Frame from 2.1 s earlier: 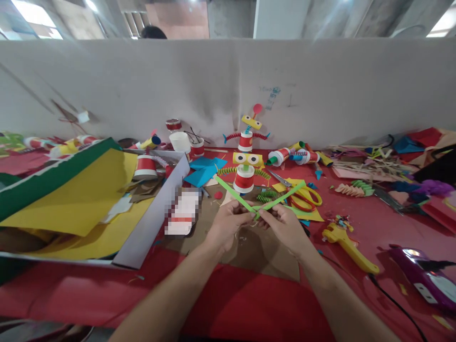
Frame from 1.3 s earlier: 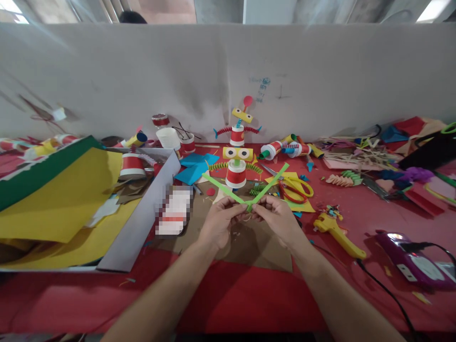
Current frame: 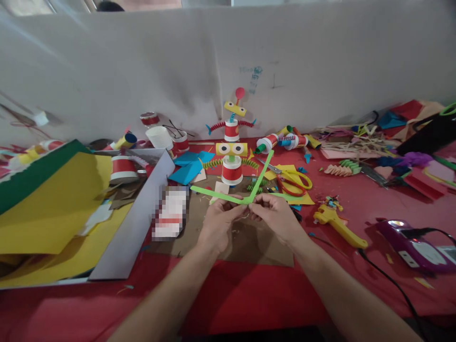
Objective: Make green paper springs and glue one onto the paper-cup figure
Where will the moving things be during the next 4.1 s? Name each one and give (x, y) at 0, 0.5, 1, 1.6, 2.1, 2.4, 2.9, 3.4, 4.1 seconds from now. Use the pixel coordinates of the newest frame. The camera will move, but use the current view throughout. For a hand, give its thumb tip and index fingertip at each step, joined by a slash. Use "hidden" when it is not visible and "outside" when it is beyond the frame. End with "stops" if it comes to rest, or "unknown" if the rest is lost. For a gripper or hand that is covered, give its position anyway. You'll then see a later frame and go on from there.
left hand: (249, 206)/(243, 198) (251, 208)/(248, 206) (246, 200)/(244, 202) (247, 201)/(246, 203) (249, 203)/(246, 208) (251, 207)/(249, 208) (249, 204)/(245, 208) (250, 207)/(250, 205) (246, 201)/(244, 202)

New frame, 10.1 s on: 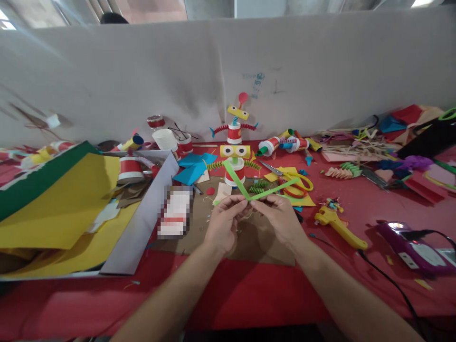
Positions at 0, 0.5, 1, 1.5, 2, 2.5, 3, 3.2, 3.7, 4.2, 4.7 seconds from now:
left hand: (248, 201)/(245, 199) (249, 199)/(248, 203) (250, 201)/(247, 204) (249, 205)/(247, 205) (252, 204)/(249, 205) (255, 206)/(251, 206) (248, 200)/(245, 201) (250, 201)/(248, 200) (248, 200)/(247, 203) (253, 204)/(250, 207) (250, 203)/(247, 205)

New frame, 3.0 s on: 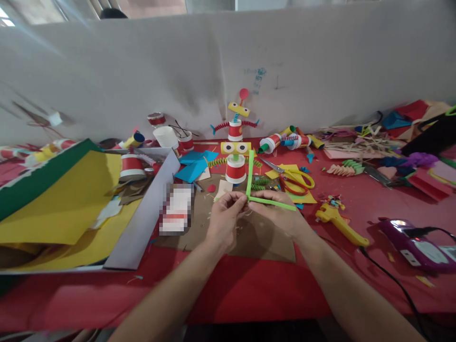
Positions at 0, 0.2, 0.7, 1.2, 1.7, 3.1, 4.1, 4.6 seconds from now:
right hand: (251, 205)/(248, 199) (254, 198)/(252, 198) (254, 200)/(251, 202) (254, 202)/(252, 206) (252, 198)/(251, 202) (252, 201)/(249, 204) (253, 201)/(254, 206) (255, 199)/(255, 203)

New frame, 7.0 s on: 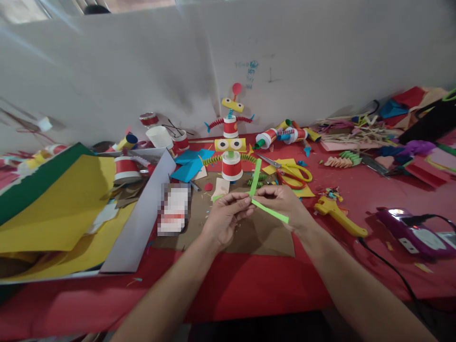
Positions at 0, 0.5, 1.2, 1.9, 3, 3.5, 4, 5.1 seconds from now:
right hand: (251, 197)/(252, 201) (251, 195)/(249, 197) (252, 197)/(252, 199) (252, 197)/(252, 199) (248, 201)/(242, 193) (249, 197)/(249, 199) (248, 196)/(248, 200) (250, 199)/(255, 203)

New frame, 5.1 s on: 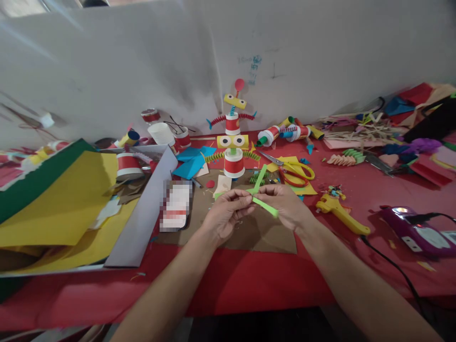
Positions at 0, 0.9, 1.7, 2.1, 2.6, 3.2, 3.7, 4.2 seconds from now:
right hand: (253, 196)/(257, 200) (251, 192)/(250, 191) (249, 194)/(249, 192) (253, 192)/(253, 195) (253, 191)/(254, 192) (251, 197)/(247, 192) (253, 193)/(250, 190) (252, 192)/(251, 193)

